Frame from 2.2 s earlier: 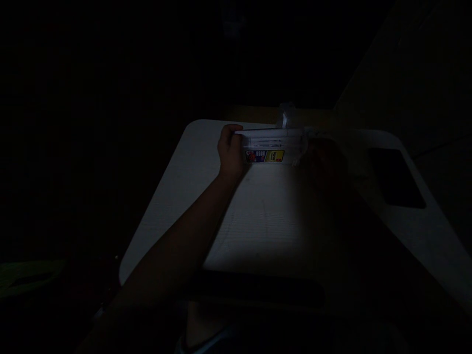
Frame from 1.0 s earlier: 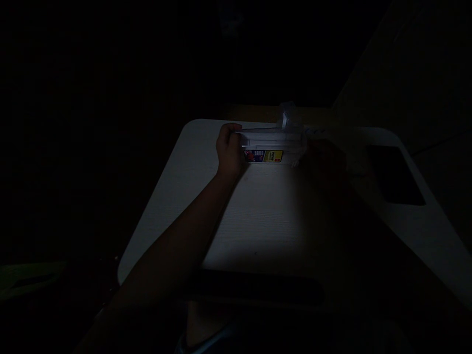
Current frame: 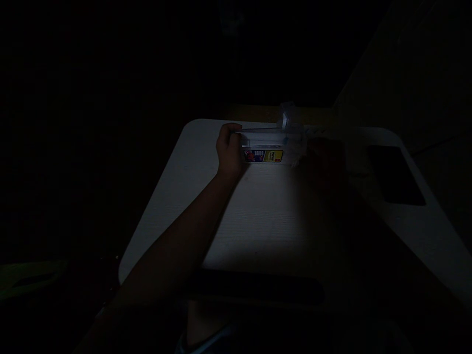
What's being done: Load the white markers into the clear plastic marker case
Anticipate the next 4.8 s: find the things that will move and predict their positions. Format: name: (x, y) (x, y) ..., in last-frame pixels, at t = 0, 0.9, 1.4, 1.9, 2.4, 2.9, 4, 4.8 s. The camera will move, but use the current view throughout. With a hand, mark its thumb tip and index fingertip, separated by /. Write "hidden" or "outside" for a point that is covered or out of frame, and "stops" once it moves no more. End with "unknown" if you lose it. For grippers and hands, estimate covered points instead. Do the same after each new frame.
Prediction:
white marker with purple end: hidden hidden hidden hidden hidden hidden (274, 145) (296, 142)

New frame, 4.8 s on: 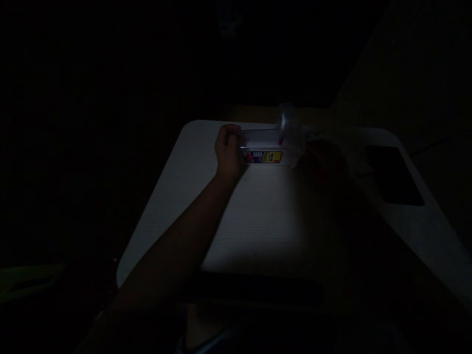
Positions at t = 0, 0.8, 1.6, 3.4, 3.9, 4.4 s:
white marker: hidden hidden hidden (278, 142) (313, 139) hidden
right hand: (306, 155)/(301, 144) (317, 152)/(317, 152) (303, 152)/(296, 142) (300, 156)/(295, 151) (320, 149)/(321, 136) (315, 152)/(310, 138)

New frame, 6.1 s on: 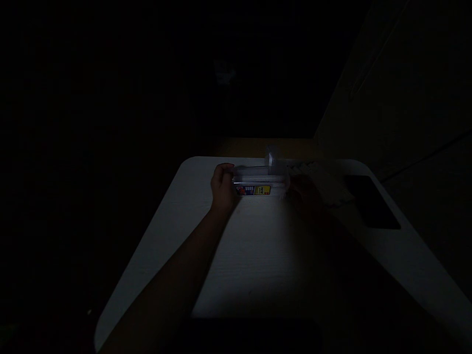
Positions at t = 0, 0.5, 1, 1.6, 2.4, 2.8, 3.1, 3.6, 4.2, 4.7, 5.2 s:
white marker with pink end: hidden hidden hidden (264, 181) (291, 179) (309, 165) hidden hidden hidden hidden hidden
right hand: (290, 190)/(283, 183) (288, 188)/(282, 183) (287, 188)/(283, 184) (289, 190)/(285, 187) (304, 186)/(299, 176) (316, 179)/(314, 169) (317, 183)/(317, 176) (286, 192)/(277, 185) (285, 192)/(282, 189) stops

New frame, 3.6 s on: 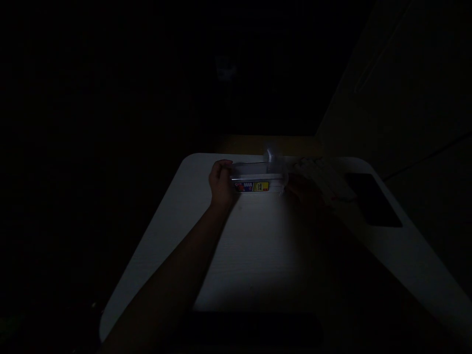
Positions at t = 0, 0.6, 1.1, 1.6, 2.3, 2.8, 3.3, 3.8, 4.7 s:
white marker: hidden hidden (264, 181) (269, 181) (306, 170) (309, 167) hidden hidden hidden
white marker: hidden hidden hidden hidden hidden (260, 183) (260, 183) (263, 182) (271, 180)
right hand: (286, 189)/(277, 182) (285, 189)/(282, 187) (287, 189)/(284, 184) (286, 191)/(282, 184) (318, 177)/(320, 169) (319, 180)/(323, 179) (283, 189)/(274, 182) (287, 189)/(283, 183) (290, 188)/(284, 181)

